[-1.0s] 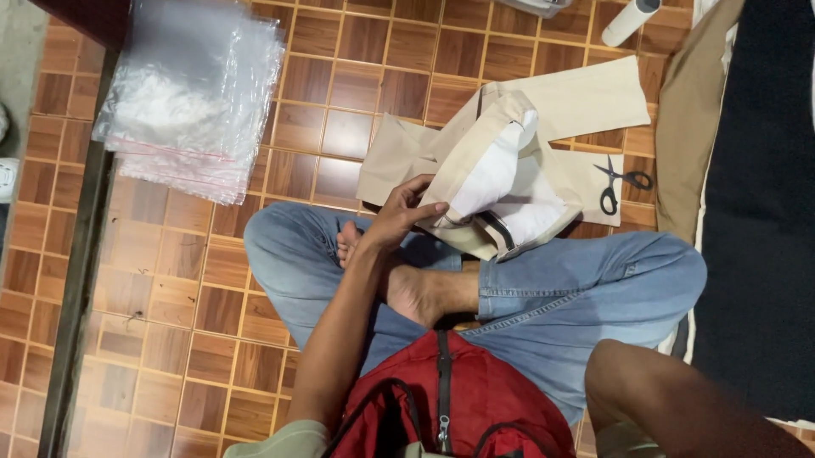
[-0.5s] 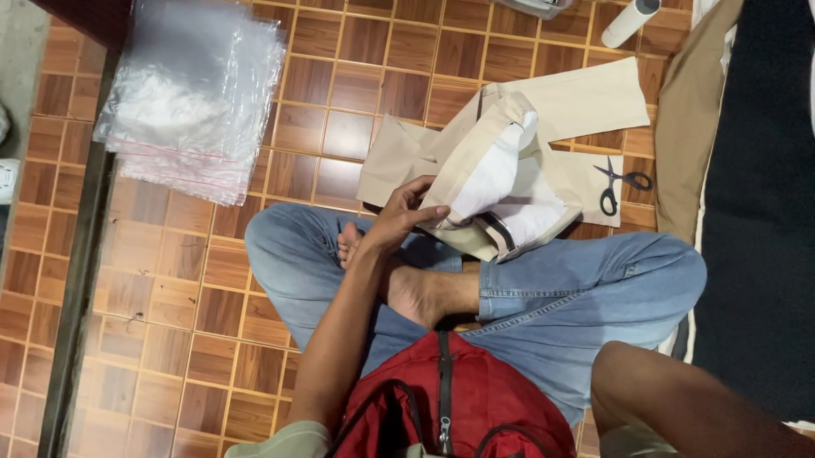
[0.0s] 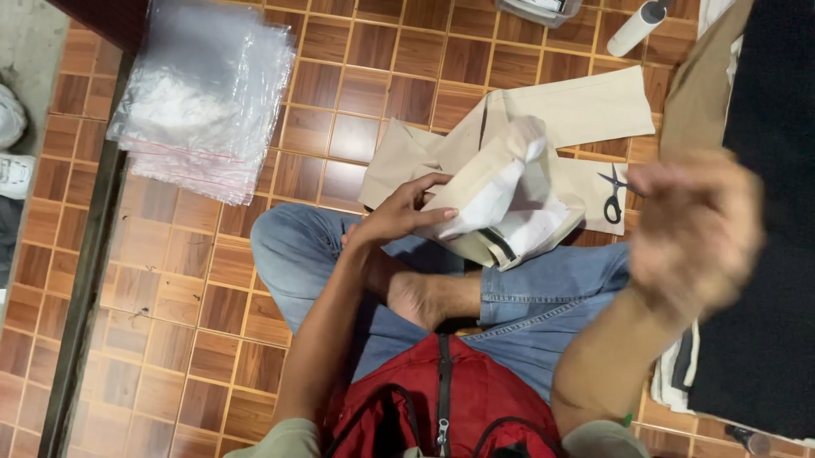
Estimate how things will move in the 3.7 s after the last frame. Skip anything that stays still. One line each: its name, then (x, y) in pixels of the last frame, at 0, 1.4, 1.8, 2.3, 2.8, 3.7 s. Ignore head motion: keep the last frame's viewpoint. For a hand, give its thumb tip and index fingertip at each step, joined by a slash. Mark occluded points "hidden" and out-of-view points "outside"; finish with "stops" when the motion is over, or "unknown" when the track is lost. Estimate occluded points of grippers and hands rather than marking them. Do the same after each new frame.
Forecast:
left hand: (450, 217)/(454, 185) (473, 193)/(476, 180) (470, 183)/(478, 167) (476, 168)/(488, 165) (478, 187)/(491, 170) (462, 202)/(466, 185)
right hand: (711, 222)/(674, 173) (523, 155)/(526, 156) (514, 148)/(521, 148) (500, 158)/(499, 138) (489, 164)/(500, 160) (587, 143)/(588, 83)

